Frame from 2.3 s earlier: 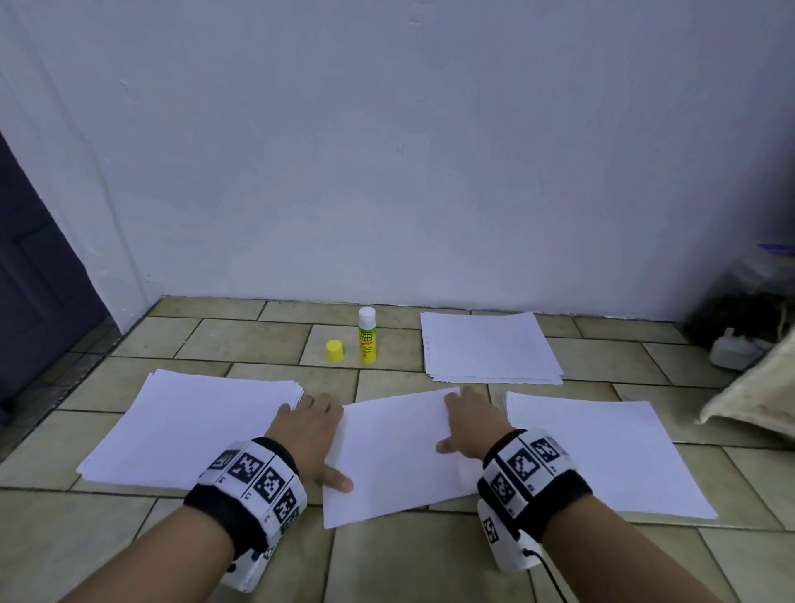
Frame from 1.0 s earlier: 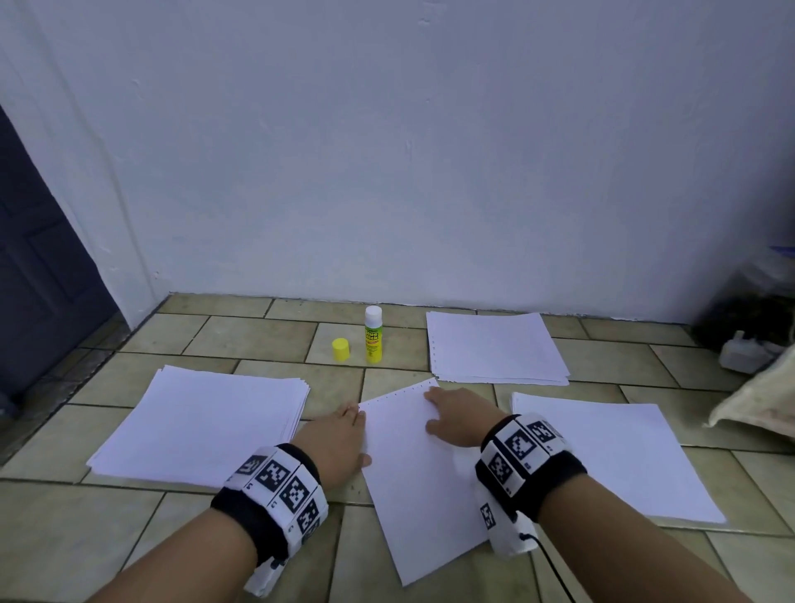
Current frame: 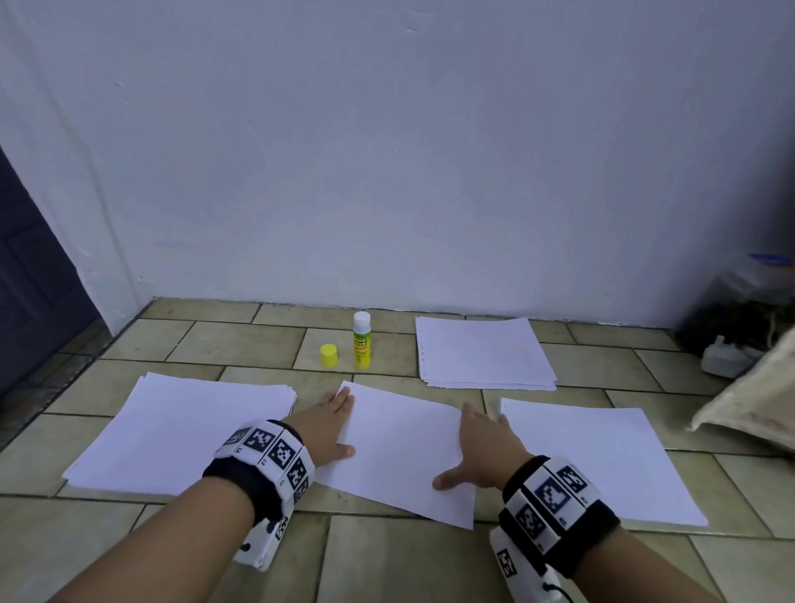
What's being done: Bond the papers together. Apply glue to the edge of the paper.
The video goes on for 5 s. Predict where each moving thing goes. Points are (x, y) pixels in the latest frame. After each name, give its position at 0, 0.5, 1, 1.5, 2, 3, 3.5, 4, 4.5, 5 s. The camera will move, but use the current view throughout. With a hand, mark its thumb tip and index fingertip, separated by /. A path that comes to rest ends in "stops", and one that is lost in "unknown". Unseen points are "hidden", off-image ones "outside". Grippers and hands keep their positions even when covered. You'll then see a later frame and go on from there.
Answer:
white paper sheet: (397, 450) (399, 441) (480, 357) (476, 340) (472, 344) (483, 349) stops
white sheet with dashed edge: (176, 431) (176, 431) (176, 431) (176, 431) (176, 431) (158, 401) (166, 407) (179, 408) (216, 405) (347, 428)
left hand: (354, 446)/(349, 391) (356, 442)/(346, 389) (354, 433)/(344, 381) (353, 433)/(346, 381) (351, 434)/(346, 380) (269, 464)/(248, 439) (252, 431)/(261, 427) (278, 447)/(254, 419) (297, 405)/(301, 404) (402, 483)/(419, 439)
right hand: (426, 481)/(466, 401) (448, 447)/(442, 406) (539, 361)/(519, 331) (509, 327)/(505, 324) (504, 370)/(506, 344) (484, 526)/(510, 422) (481, 487)/(506, 420) (490, 459)/(504, 421) (507, 437)/(503, 422) (525, 441)/(516, 437)

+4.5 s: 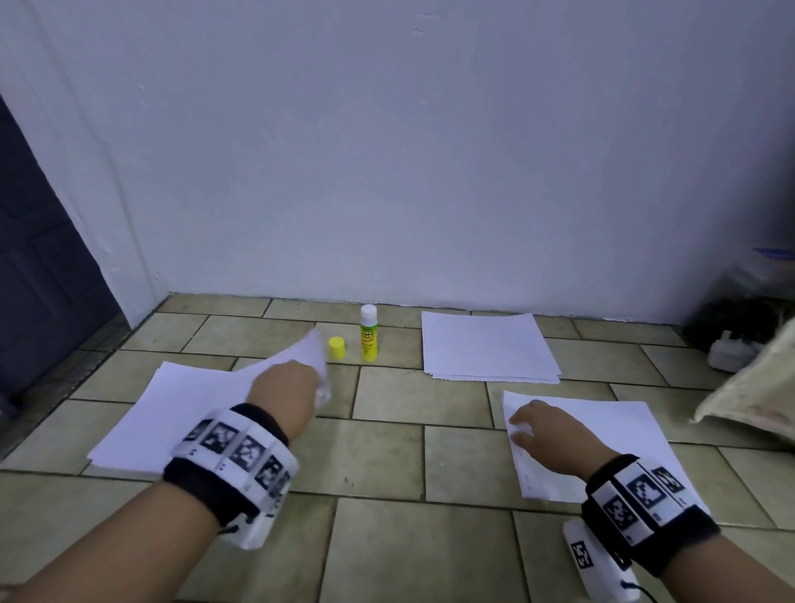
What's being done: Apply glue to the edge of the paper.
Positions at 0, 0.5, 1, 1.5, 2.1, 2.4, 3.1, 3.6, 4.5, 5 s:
white sheet with dashed edge: (230, 392) (354, 416) (355, 424) (350, 427) (359, 424) (363, 426) (412, 447) (408, 475) (409, 452) (406, 451)
yellow glue stick: (369, 333) (369, 333) (369, 333) (375, 331) (449, 360) (439, 369) (461, 439) (480, 366) (412, 361) (466, 426)
left hand: (306, 392)/(310, 392) (407, 469)/(423, 428) (417, 480)/(421, 410) (416, 478)/(412, 419) (432, 474)/(423, 406) (430, 474)/(414, 407) (405, 440)/(407, 410) (404, 455)/(425, 419) (392, 479)/(385, 405) (385, 472)/(395, 404)
right hand: (510, 427)/(507, 413) (528, 431)/(519, 428) (428, 371)/(436, 362) (371, 331)/(384, 332) (446, 366)/(446, 349) (434, 377)/(432, 361) (457, 443)/(445, 422) (483, 371)/(480, 354) (411, 363)/(408, 349) (463, 429)/(452, 410)

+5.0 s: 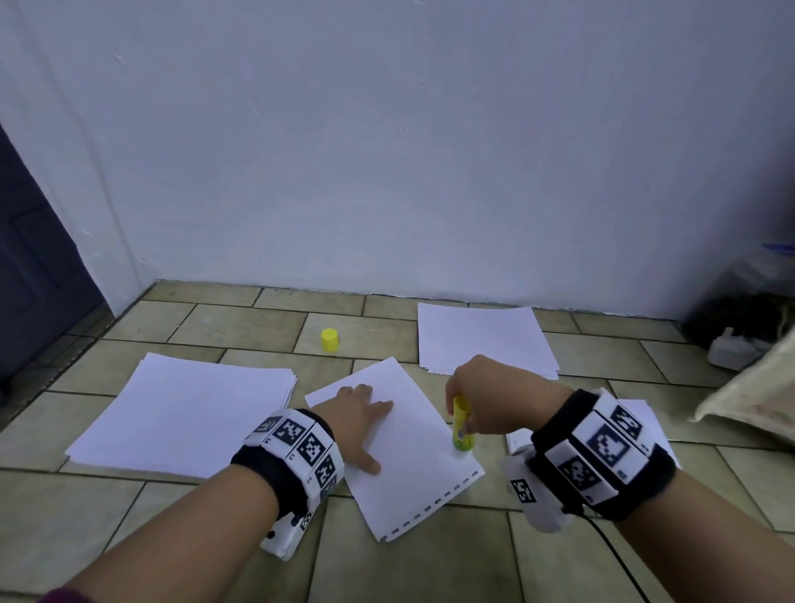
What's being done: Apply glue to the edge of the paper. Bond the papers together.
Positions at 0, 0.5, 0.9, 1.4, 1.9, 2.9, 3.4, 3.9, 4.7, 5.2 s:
white sheet with dashed edge: (400, 448) (412, 448) (402, 443) (398, 444) (387, 458) (392, 450) (395, 454) (406, 428) (375, 419) (367, 457)
white paper sheet: (640, 416) (640, 416) (640, 416) (640, 416) (640, 416) (640, 416) (640, 416) (640, 416) (640, 416) (559, 448)
yellow glue stick: (462, 425) (473, 367) (439, 359) (450, 390) (475, 371) (414, 371) (479, 441) (437, 320) (375, 326) (375, 327)
left hand: (378, 469)/(389, 399) (386, 462)/(410, 422) (386, 466)/(394, 413) (386, 468)/(392, 409) (374, 467)/(387, 405) (381, 462)/(376, 401) (367, 449)/(373, 402) (366, 450)/(361, 400) (347, 424)/(358, 385) (351, 428)/(355, 386)
right hand: (459, 428)/(448, 408) (468, 368)/(467, 358) (436, 360)/(438, 344) (450, 390)/(443, 376) (469, 370)/(468, 350) (416, 373)/(408, 360) (479, 448)/(469, 430) (452, 323)/(435, 331) (366, 351)/(385, 323) (511, 455)/(541, 410)

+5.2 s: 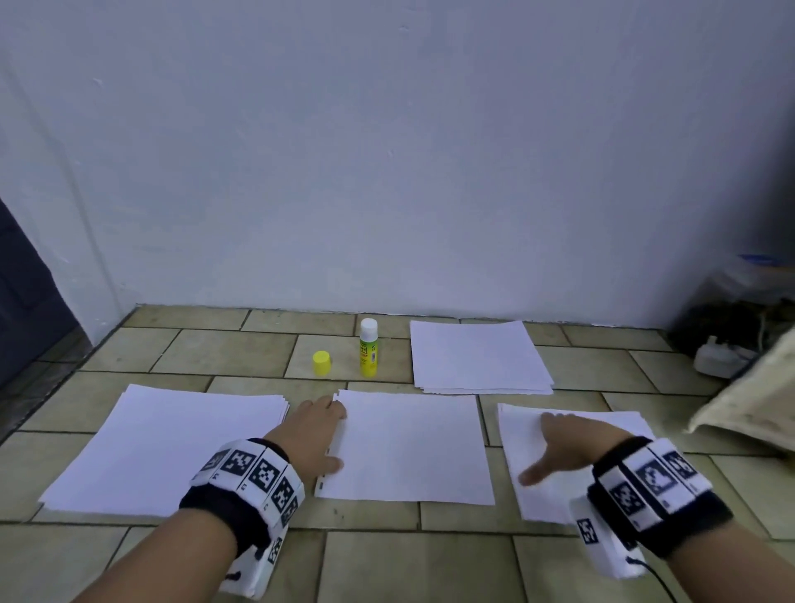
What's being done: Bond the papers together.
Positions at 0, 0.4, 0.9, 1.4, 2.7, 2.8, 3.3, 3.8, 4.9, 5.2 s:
white paper sheet: (565, 472) (588, 461) (537, 430) (438, 424) (434, 424) (433, 424) (421, 429) (410, 446) (400, 451) (400, 455)
left hand: (348, 455)/(350, 411) (349, 446)/(347, 419) (356, 473)/(349, 429) (358, 473)/(353, 424) (356, 477)/(348, 428) (355, 480)/(346, 429) (340, 478)/(336, 421) (302, 451)/(332, 425) (337, 483)/(335, 409) (330, 488)/(330, 423)
right hand: (512, 475)/(539, 427) (530, 471)/(544, 426) (455, 409)/(452, 396) (352, 425)/(378, 431) (341, 432)/(372, 404) (340, 430)/(373, 402) (336, 455)/(360, 430) (346, 459)/(361, 421) (404, 445)/(417, 394) (429, 449)/(448, 410)

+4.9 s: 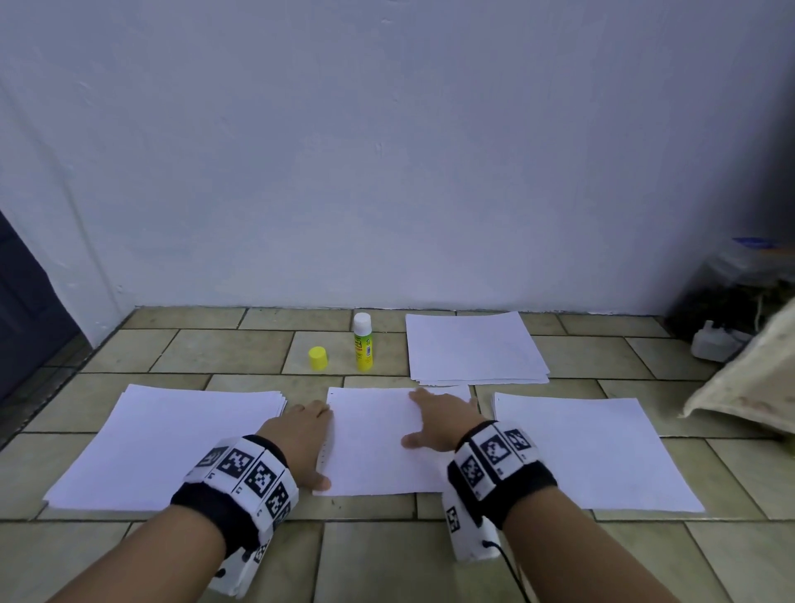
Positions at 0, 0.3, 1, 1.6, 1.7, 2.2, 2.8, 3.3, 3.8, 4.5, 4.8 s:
white paper sheet: (391, 441) (392, 443) (383, 501) (395, 483) (397, 483) (380, 490) (408, 432) (379, 456) (386, 494) (393, 490) (390, 486)
left hand: (335, 476)/(332, 403) (328, 481)/(327, 417) (354, 460)/(355, 452) (361, 479)/(344, 405) (360, 479)/(342, 405) (337, 470)/(346, 430) (335, 495)/(326, 403) (333, 495)/(318, 408) (367, 472)/(379, 434) (359, 494)/(348, 408) (354, 493)/(333, 437)
right hand: (400, 436)/(413, 386) (425, 440)/(444, 401) (372, 467)/(384, 422) (390, 430)/(381, 397) (400, 426)/(404, 396) (385, 442)/(384, 429) (343, 463)/(329, 405) (397, 430)/(409, 400) (407, 443)/(397, 413) (391, 448)/(403, 401) (399, 489)/(411, 407)

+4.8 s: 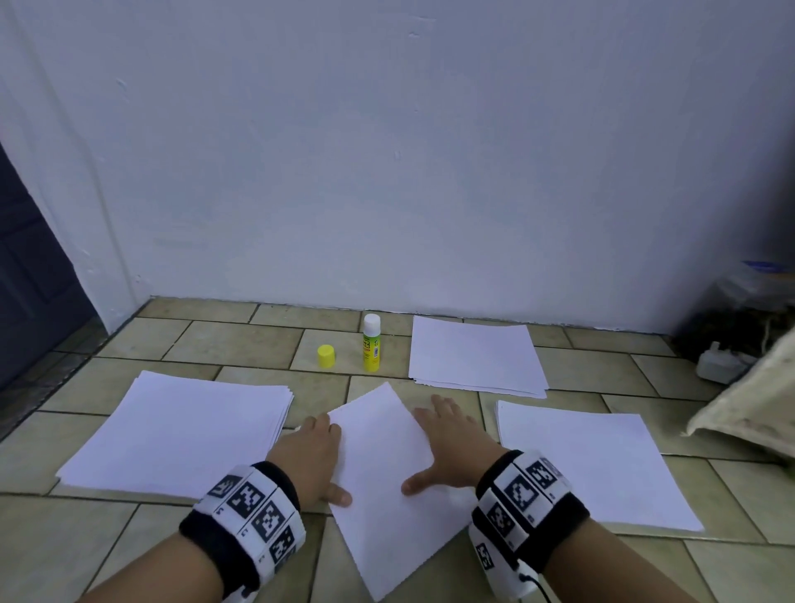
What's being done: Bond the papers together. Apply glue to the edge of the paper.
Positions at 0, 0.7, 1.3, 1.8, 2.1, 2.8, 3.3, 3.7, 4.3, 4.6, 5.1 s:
white paper sheet: (391, 485) (392, 458) (394, 459) (413, 447) (469, 401) (469, 353) (467, 352) (475, 354) stops
white sheet with dashed edge: (178, 431) (178, 431) (178, 431) (178, 431) (178, 431) (178, 431) (178, 431) (178, 431) (161, 405) (166, 408) (296, 415)
left hand: (356, 490)/(337, 434) (345, 472)/(331, 407) (344, 475)/(328, 409) (346, 488)/(329, 410) (346, 494)/(331, 410) (344, 496)/(330, 409) (345, 495)/(333, 408) (346, 493)/(329, 410) (262, 464)/(223, 411) (234, 472)/(214, 421) (359, 430)/(371, 410)
right hand: (400, 489)/(415, 409) (429, 489)/(455, 403) (427, 474)/(441, 394) (466, 453)/(459, 386) (519, 408)/(507, 339) (515, 357)/(510, 321) (505, 365)/(508, 342) (470, 465)/(504, 385) (477, 541)/(505, 428) (477, 539)/(506, 426) (503, 449)/(501, 437)

